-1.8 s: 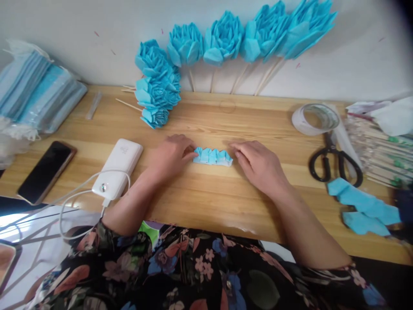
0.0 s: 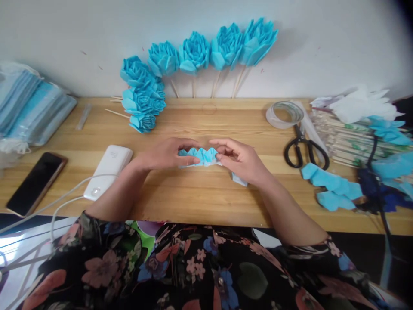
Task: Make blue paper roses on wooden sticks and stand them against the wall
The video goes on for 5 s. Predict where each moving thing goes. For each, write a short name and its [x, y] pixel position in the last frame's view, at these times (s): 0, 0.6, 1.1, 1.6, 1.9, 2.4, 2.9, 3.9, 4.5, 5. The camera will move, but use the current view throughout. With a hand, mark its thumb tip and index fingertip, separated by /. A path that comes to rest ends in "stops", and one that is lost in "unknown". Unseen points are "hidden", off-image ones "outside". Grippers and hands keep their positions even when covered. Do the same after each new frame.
blue folded petal strip: [200, 157] [204, 157] [198, 162] [197, 165] [197, 166] [199, 166] [198, 162] [193, 160] [198, 160] [198, 160]
left hand: [199, 161]/[203, 153] [206, 158]/[204, 160] [206, 162]/[204, 164] [206, 164]/[203, 168] [207, 166]/[203, 169] [210, 168]/[205, 168] [210, 160]/[204, 163] [199, 152]/[195, 156] [205, 130]/[207, 133] [273, 118]/[271, 115]
right hand: [216, 156]/[208, 144] [226, 144]/[213, 139] [217, 160]/[214, 157] [213, 165]/[213, 164] [213, 164]/[213, 161] [213, 163]/[209, 155] [213, 163]/[206, 147] [224, 152]/[214, 132] unknown

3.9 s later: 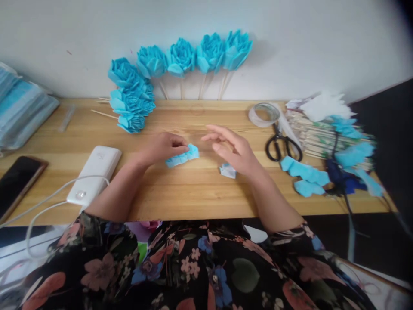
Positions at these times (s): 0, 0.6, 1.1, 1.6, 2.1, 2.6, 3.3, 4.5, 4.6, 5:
blue folded petal strip: [183, 156] [196, 157] stops
blue folded petal strip: [305, 171] [305, 171] [305, 171] [305, 171] [325, 158] [294, 161] [268, 150] [260, 160] [258, 158] [256, 152]
black scissors: [281, 140] [281, 140] [281, 140] [276, 141] [335, 126] [357, 119] [291, 137] [293, 144] [292, 143] [294, 138]
thin white tape roll: [266, 112] [266, 112] [267, 112] [272, 111] [248, 112] [226, 138] [215, 135] [258, 158] [256, 155] [258, 152]
left hand: [189, 149]/[185, 153] [193, 128]/[195, 130] [254, 117]/[252, 114] [264, 110]/[260, 115] [250, 99]/[244, 107] [215, 134]/[214, 148] [205, 139]/[205, 146] [245, 182]/[248, 184] [248, 181]/[247, 181] [257, 185]/[247, 177]

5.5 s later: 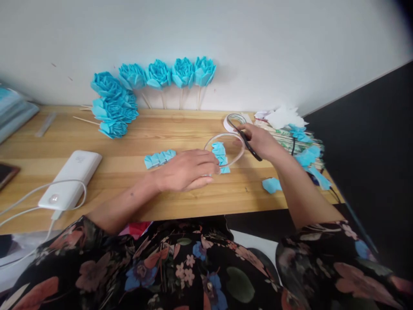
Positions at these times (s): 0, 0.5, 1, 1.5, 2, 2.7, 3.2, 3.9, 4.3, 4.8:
blue folded petal strip: [221, 158] [221, 158] [221, 158] [220, 156] [258, 155] stops
black scissors: [235, 140] [225, 140] [259, 141] [227, 138] [299, 142] [206, 166] [209, 166] [204, 166] [204, 174] [228, 157]
thin white tape roll: [225, 150] [188, 135] [189, 138] [188, 137] [190, 138] [190, 139] [192, 137] [184, 130] [186, 132] [184, 129]
left hand: [213, 180]/[217, 178] [170, 146]/[186, 148] [174, 143]/[183, 152] [172, 140]/[181, 151] [176, 142]/[181, 151] [176, 143]/[182, 154] [184, 149]/[185, 153] [180, 144]/[180, 150] [180, 146]/[179, 152] [180, 143]/[182, 145]

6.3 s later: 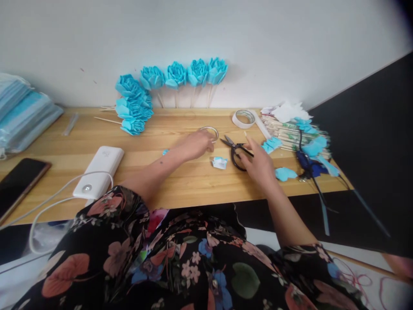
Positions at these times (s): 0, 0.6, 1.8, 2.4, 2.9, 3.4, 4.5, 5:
blue folded petal strip: [166, 152] [183, 150] [184, 150] [184, 150] [181, 148] [182, 148] [177, 151] [177, 151]
small white tape piece: [246, 134] [206, 139] [190, 145] [188, 144] [186, 144] hidden [186, 145] hidden
left hand: [209, 145]/[212, 150] [180, 149]/[184, 152] [182, 150]/[183, 157] [183, 151]/[183, 156] [179, 146]/[181, 152] [178, 147]/[182, 153] [163, 138]/[171, 142] [172, 159]/[177, 139]
right hand: [242, 154]/[244, 136] [209, 140]/[208, 141] [191, 146]/[193, 149] [192, 148]/[193, 147] [195, 142]/[194, 144] [189, 144]/[187, 147] [194, 142]/[187, 145] [193, 146]/[179, 140]

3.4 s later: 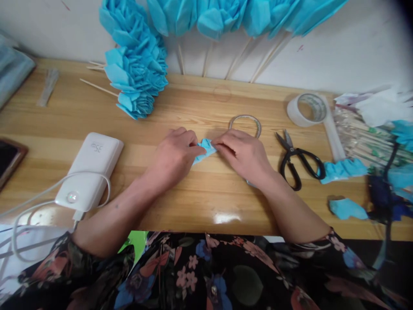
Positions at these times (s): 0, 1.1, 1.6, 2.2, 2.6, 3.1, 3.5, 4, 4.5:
blue folded petal strip: [204, 150] [197, 154] [197, 154] [197, 154] [195, 154] [191, 175] [188, 173] [176, 175] [173, 174]
small white tape piece: hidden [212, 146] hidden hidden hidden [207, 184] [203, 186] [197, 190] hidden
left hand: [200, 149]/[203, 154] [178, 133]/[189, 137] [188, 163]/[199, 135] [195, 140]/[195, 143] [205, 207]/[211, 208] [207, 187]/[202, 194] [207, 190]/[197, 198] [197, 192]/[190, 201] [193, 193]/[189, 197]
right hand: [216, 145]/[212, 147] [225, 145]/[212, 145] [222, 150]/[202, 136] [215, 150]/[210, 147] [216, 155]/[215, 158] [211, 174]/[204, 163] [206, 187]/[199, 167] [202, 183]/[195, 159] [194, 190]/[187, 160]

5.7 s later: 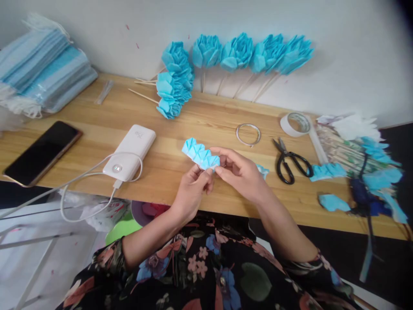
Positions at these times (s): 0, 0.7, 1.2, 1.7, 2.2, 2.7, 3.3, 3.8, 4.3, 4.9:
blue folded petal strip: [201, 155] [202, 156] [202, 156] [199, 154] [199, 154] [197, 155] [197, 155] [198, 155] [202, 153] [205, 141]
small white tape piece: hidden [217, 168] hidden hidden hidden hidden [238, 162] [227, 173] stops
left hand: [215, 167]/[209, 175] [215, 170]/[209, 177] [215, 171]/[209, 178] [214, 169]/[209, 176] [217, 170]/[210, 177] [217, 170]/[211, 177] [213, 168]/[206, 174] [217, 169]/[208, 174] [221, 167]/[213, 173] [225, 173]/[225, 173]
right hand: [215, 169]/[207, 152] [219, 167]/[214, 144] [217, 168]/[213, 145] [222, 169]/[217, 171] [220, 170]/[216, 172] [221, 169]/[216, 173] [244, 163]/[240, 165] [238, 171]/[227, 165] [223, 157]/[219, 143] [229, 130]/[219, 123]

